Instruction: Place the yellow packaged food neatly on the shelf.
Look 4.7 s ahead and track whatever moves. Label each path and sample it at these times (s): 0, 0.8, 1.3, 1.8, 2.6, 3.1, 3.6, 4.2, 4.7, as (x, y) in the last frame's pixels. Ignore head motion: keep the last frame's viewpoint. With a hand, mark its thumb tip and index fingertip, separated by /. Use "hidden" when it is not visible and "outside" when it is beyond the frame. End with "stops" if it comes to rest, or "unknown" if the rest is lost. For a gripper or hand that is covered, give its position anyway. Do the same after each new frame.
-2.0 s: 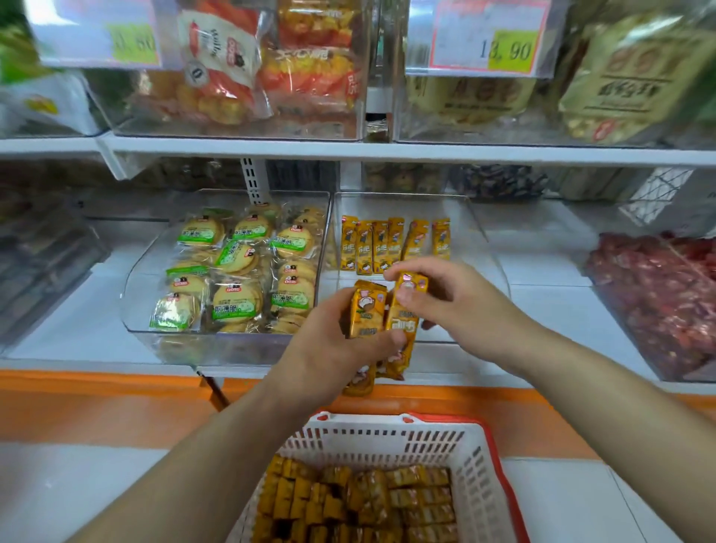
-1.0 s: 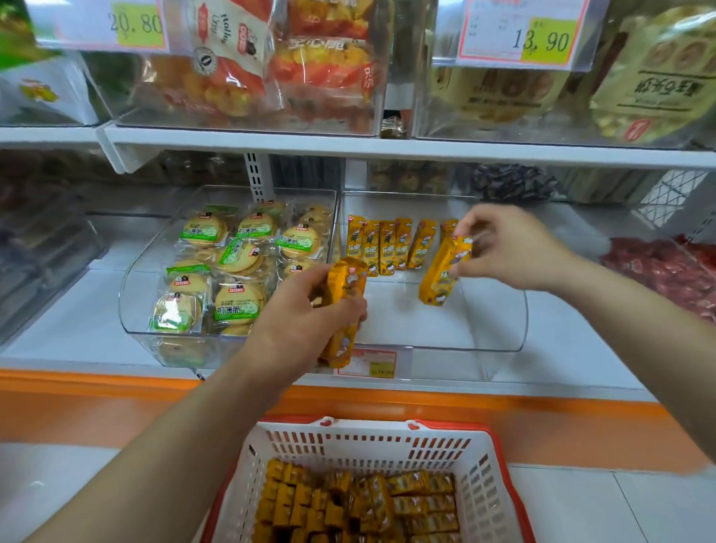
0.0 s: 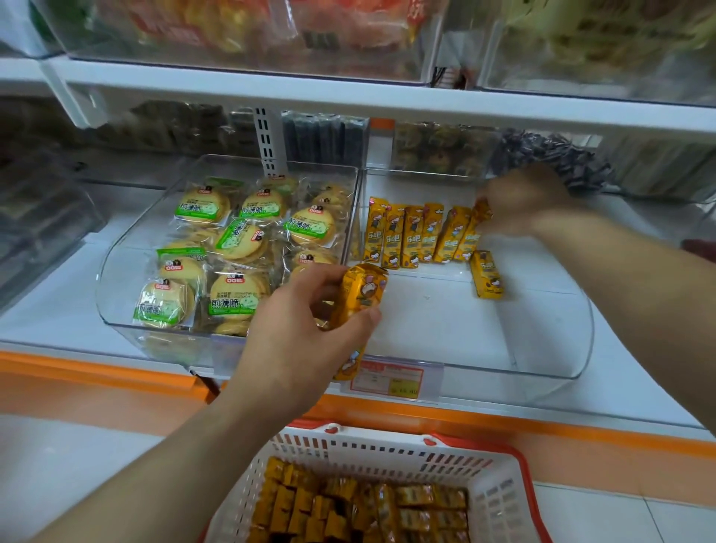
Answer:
yellow snack packet: (357, 317) (394, 329) (597, 287) (594, 307) (576, 314) (604, 272) (552, 225) (550, 234) (550, 210)
yellow snack packet: (487, 274) (487, 274) (487, 274) (487, 274) (505, 243) (472, 239) stops
left hand: (376, 307)/(362, 278) (432, 325)/(393, 279) (509, 286)/(511, 279) (489, 278)/(471, 278) (503, 247)/(512, 209) (479, 233)/(481, 208) (471, 232)/(476, 206) stops
right hand: (479, 225)/(488, 211) (471, 285)/(465, 238) (691, 253)/(691, 234) (667, 271)/(658, 261) (640, 274)/(642, 258) (664, 240)/(677, 227) (603, 203)/(629, 183) (557, 248)/(561, 192) (569, 225)/(583, 181)

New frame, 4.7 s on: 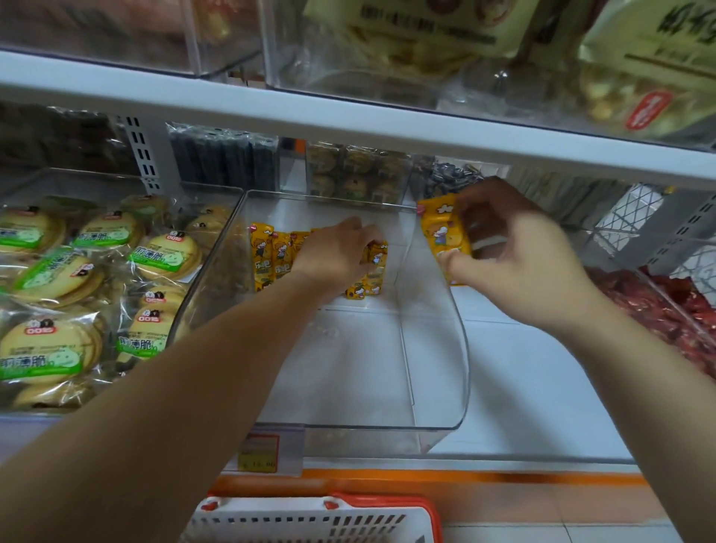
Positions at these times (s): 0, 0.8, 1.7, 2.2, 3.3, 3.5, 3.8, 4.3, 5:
yellow snack packet: (446, 237) (399, 235) (397, 270) stops
left hand: (374, 257)/(378, 233) (374, 255)/(378, 231) (381, 268)/(383, 227) (388, 268)/(400, 233) outside outside outside outside/(268, 542) outside
right hand: (443, 256)/(451, 209) (402, 238)/(391, 208) (406, 264)/(404, 237) (405, 290)/(420, 268) outside outside outside outside outside

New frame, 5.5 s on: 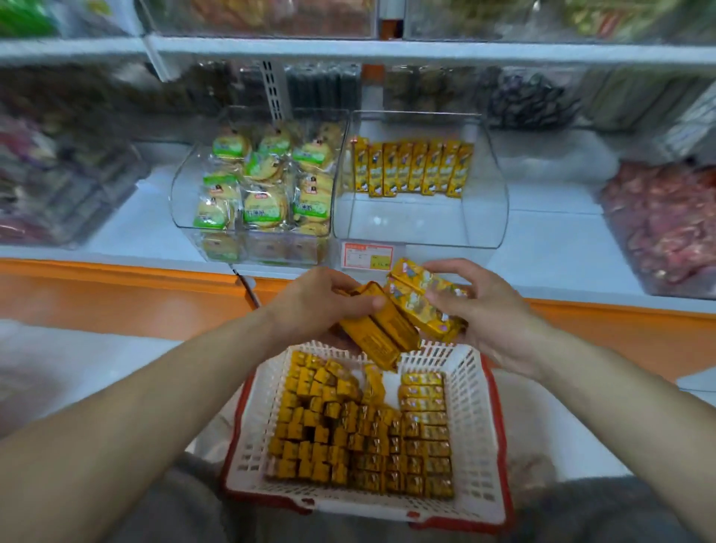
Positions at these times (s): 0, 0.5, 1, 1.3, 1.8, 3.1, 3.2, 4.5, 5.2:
yellow snack packet: (428, 286) (425, 269) (419, 252) (416, 254) (433, 245) (394, 219) (391, 210) (361, 170) (358, 169)
yellow snack packet: (420, 311) (408, 293) (398, 271) (399, 274) (417, 263) (348, 221) (331, 212) (304, 219) (368, 200)
yellow snack packet: (392, 316) (381, 287) (374, 269) (373, 276) (390, 252) (323, 226) (307, 217) (282, 220) (324, 218)
yellow snack packet: (369, 339) (357, 302) (353, 288) (348, 287) (357, 259) (296, 224) (280, 214) (258, 217) (297, 217)
left hand: (380, 302)/(371, 304) (376, 243)/(362, 248) (369, 221)/(366, 244) (372, 233)/(366, 228) (373, 241)/(355, 222) (347, 211)/(323, 194) (330, 203)/(303, 181) (305, 209)/(276, 189) (340, 199)/(326, 194)
right hand: (421, 298)/(418, 272) (401, 285)/(396, 265) (370, 279)/(378, 257) (372, 277)/(377, 258) (406, 258)/(390, 252) (382, 189)/(378, 205) (384, 174)/(378, 201) (366, 168)/(378, 171) (369, 214)/(374, 191)

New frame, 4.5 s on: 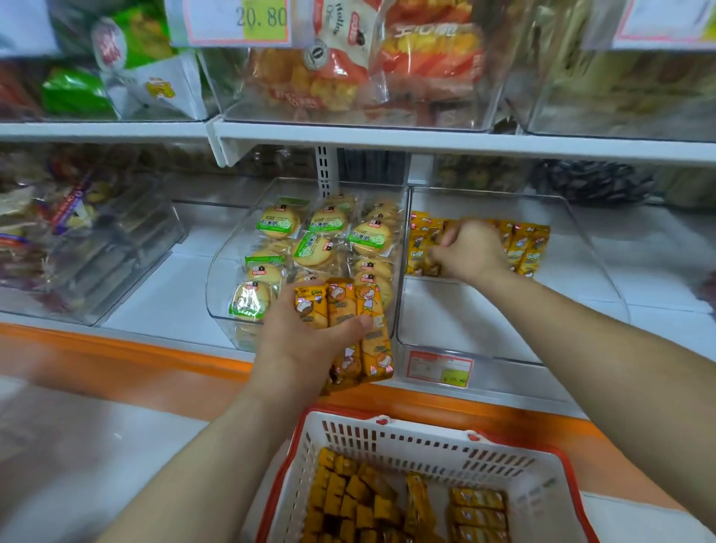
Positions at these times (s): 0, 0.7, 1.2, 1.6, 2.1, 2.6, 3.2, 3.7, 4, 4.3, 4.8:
yellow snack packet: (374, 333) (462, 318) (457, 259) (434, 252) stops
yellow snack packet: (343, 330) (399, 333) (364, 324) (367, 327) (362, 327) (410, 319) (471, 308) (466, 258) (452, 256) stops
yellow snack packet: (313, 325) (359, 325) (332, 319) (336, 323) (333, 323) (378, 327) (404, 350) (373, 330) (363, 339) (360, 339) (366, 337)
left hand: (373, 316)/(338, 289) (426, 314)/(400, 299) (388, 308)/(357, 281) (390, 315)/(357, 282) (389, 316)/(360, 287) (401, 311)/(397, 298) (439, 341)/(428, 325) (399, 311)/(377, 285) (387, 317)/(373, 297) (384, 314)/(370, 297) (393, 311)/(373, 292)
right hand: (429, 250)/(443, 255) (464, 337)/(463, 300) (446, 278)/(462, 262) (427, 268)/(446, 258) (430, 269)/(449, 264) (411, 329)/(410, 313) (478, 285)/(487, 266) (468, 250)/(478, 231) (451, 239)/(461, 226) (450, 272)/(461, 253) (447, 272)/(459, 252)

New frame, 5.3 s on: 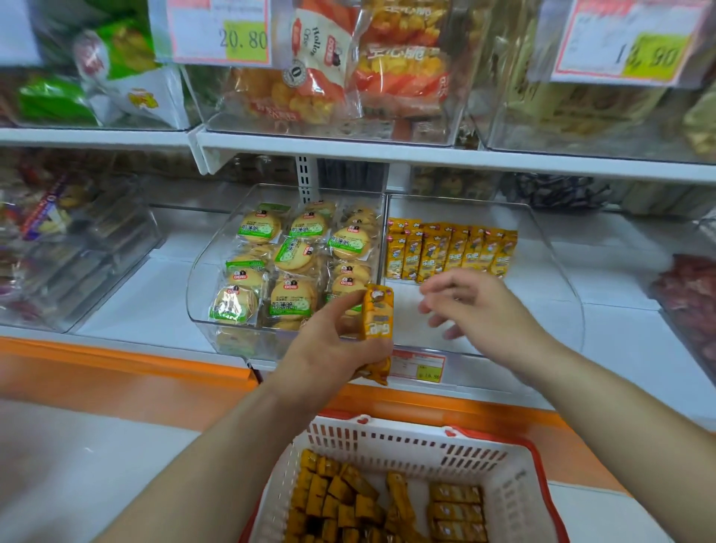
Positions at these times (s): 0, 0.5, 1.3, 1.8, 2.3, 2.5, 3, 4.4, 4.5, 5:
yellow snack packet: (377, 333) (392, 313) (464, 252) (439, 260) (447, 258) stops
yellow snack packet: hidden hidden hidden hidden hidden hidden hidden (413, 497) (418, 495) (457, 449)
yellow snack packet: hidden hidden hidden hidden hidden hidden hidden (403, 508) (406, 506) (432, 451)
bunch of yellow snack packets: hidden hidden hidden hidden hidden hidden hidden (362, 494) (369, 483) (408, 467)
left hand: (391, 346)/(380, 298) (396, 316)/(382, 289) (458, 284)/(434, 268) (427, 286)/(407, 240) (449, 289)/(433, 266) (460, 360)/(458, 346) (360, 525)/(359, 493) (377, 495)/(358, 479) (374, 476)/(359, 478) (430, 497)/(432, 490)
right hand: (421, 298)/(416, 290) (420, 318)/(421, 308) (469, 264)/(481, 223) (452, 255)/(455, 232) (464, 264)/(475, 247) (481, 312)/(488, 293) (441, 515)/(445, 508) (403, 502)/(410, 491) (405, 501)/(407, 488) (424, 460)/(427, 437)

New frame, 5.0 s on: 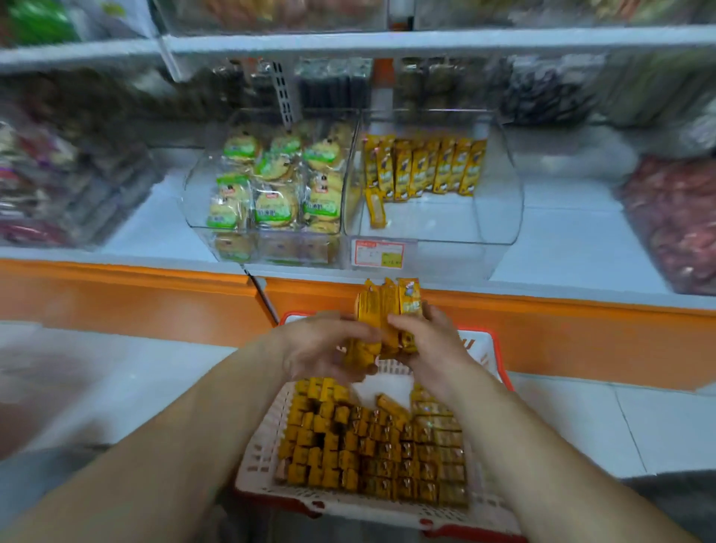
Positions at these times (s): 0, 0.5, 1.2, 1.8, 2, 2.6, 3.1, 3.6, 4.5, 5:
yellow snack packet: (409, 311) (453, 297) (425, 282) (457, 249) (450, 190) (435, 171) (430, 171) (425, 157) stops
yellow snack packet: (389, 313) (423, 290) (393, 283) (379, 252) (367, 228) (360, 222) (356, 224) (406, 237) (418, 238) (429, 219)
bunch of yellow snack packets: (368, 322) (398, 284) (362, 272) (349, 235) (337, 210) (335, 203) (332, 206) (374, 219) (382, 228) (377, 232)
left hand: (383, 341)/(388, 339) (416, 295)/(419, 286) (400, 276)/(389, 265) (386, 246)/(373, 231) (374, 220)/(357, 206) (364, 212)/(344, 198) (363, 208)/(343, 199) (415, 232)/(400, 218) (419, 245)/(405, 224) (406, 238)/(403, 229)
right hand: (385, 323)/(387, 306) (425, 297)/(420, 279) (399, 284)/(404, 267) (462, 232)/(445, 230) (449, 182)/(455, 172) (436, 170)/(439, 159) (441, 165)/(446, 159) (408, 193)/(403, 201) (412, 198)/(425, 201) (440, 195)/(442, 179)

